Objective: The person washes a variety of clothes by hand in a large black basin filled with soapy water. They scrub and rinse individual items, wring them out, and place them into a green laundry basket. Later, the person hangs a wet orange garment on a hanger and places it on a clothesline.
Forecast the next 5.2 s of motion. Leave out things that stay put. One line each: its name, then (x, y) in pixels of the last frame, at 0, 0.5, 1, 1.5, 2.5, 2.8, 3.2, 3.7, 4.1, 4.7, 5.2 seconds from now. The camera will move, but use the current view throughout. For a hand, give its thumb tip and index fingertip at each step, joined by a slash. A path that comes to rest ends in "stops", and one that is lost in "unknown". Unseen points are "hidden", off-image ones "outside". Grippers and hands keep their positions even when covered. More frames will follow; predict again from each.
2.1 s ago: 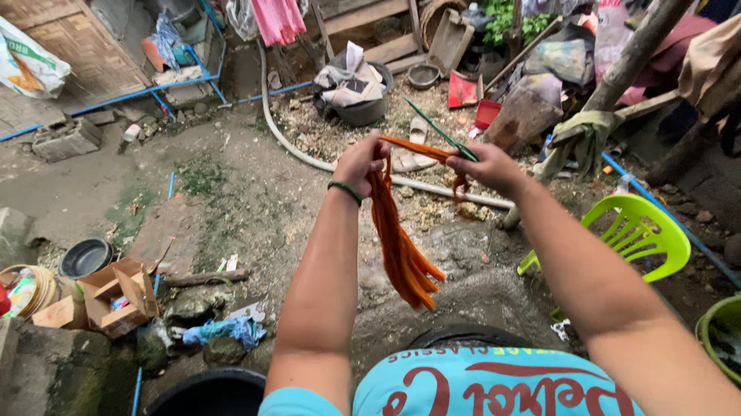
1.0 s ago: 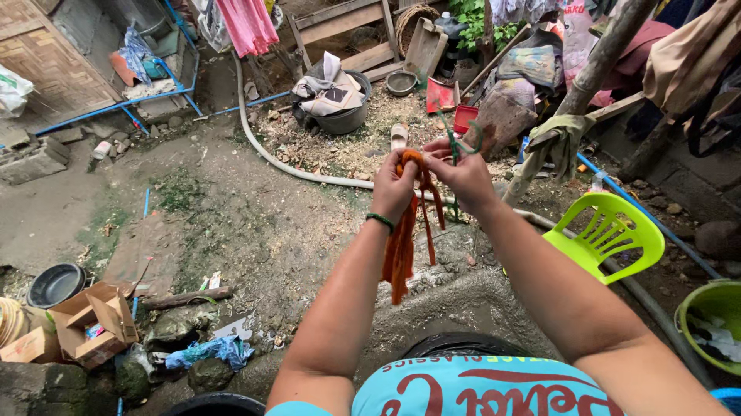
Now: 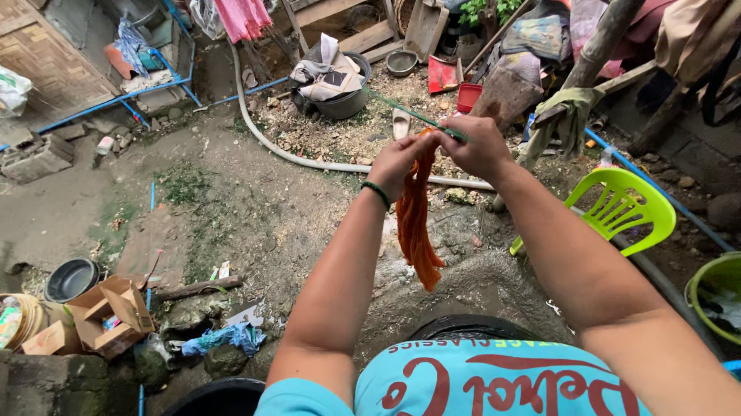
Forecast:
orange strappy garment: (415, 220) (409, 219) (419, 218) (386, 211) (436, 194) (442, 185) (418, 196) (409, 204) (415, 192) (432, 155) (448, 212)
green plastic hanger: (423, 119) (421, 120) (456, 81) (460, 151) (446, 106) (488, 134) (448, 139) (453, 173) (457, 83) (479, 64) (480, 124)
left hand: (428, 139)/(431, 138) (416, 125)/(417, 123) (420, 143)/(421, 145) (385, 113)/(380, 105) (426, 76)/(417, 71) (405, 65)/(404, 65) (433, 67)/(429, 67) (427, 112)/(424, 96) (405, 191)/(423, 163) (423, 139)/(426, 129) (478, 151)/(476, 149)
right hand: (436, 134)/(437, 129) (424, 127)/(424, 122) (448, 88)/(445, 94) (461, 143)/(449, 141) (423, 138)/(439, 128) (477, 158)/(482, 154) (440, 167)/(443, 157) (453, 141)/(442, 152) (470, 66)/(447, 66) (499, 31)/(474, 24) (485, 74)/(486, 79)

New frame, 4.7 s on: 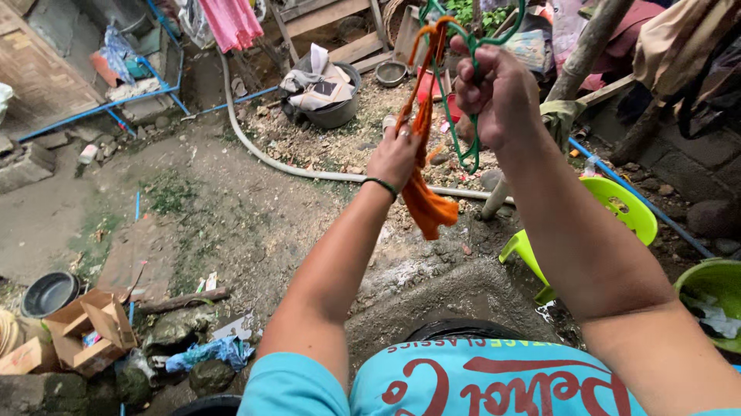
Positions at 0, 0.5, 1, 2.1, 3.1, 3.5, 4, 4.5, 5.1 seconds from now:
orange strappy garment: (421, 168) (438, 223) (468, 219) (425, 120) outside outside outside outside hidden
green plastic hanger: (465, 81) (467, 137) (473, 108) outside hidden hidden hidden hidden hidden
left hand: (413, 152)/(415, 141) (466, 164)/(464, 162) (453, 121)/(450, 99) outside/(369, 3) outside outside (467, 113)/(467, 103) (541, 215)/(545, 203) outside
right hand: (483, 50)/(459, 43) (472, 89)/(473, 93) (464, 116)/(459, 117) outside outside outside (460, 123)/(466, 89) (526, 221)/(550, 190) outside

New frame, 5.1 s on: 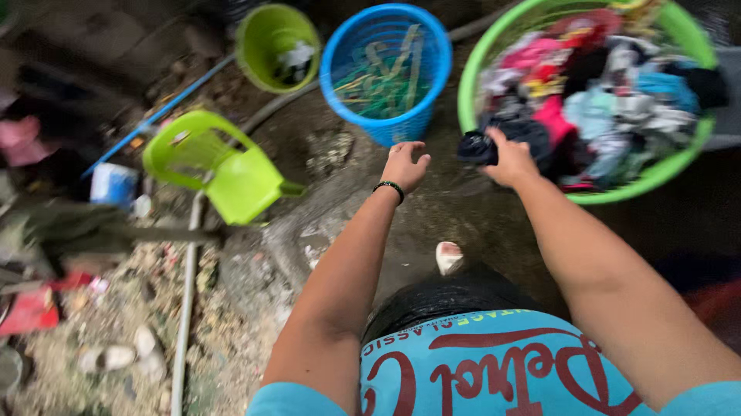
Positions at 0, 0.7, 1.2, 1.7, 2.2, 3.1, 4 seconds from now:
small dark navy garment: (504, 143) (419, 179) (345, 162) (341, 142) (352, 145) (318, 190) (194, 342)
green plastic hanger: hidden hidden hidden hidden hidden (292, 175) (200, 301)
left hand: (426, 157)/(420, 148) (412, 168)/(396, 160) (323, 152)/(316, 154) (329, 131)/(329, 138) (336, 139)/(332, 145) (277, 176)/(289, 174) (145, 364)/(135, 359)
right hand: (481, 166)/(488, 124) (435, 155)/(432, 147) (366, 128)/(354, 118) (394, 96)/(393, 94) (381, 98)/(381, 98) (329, 174)/(297, 155) (227, 285)/(202, 290)

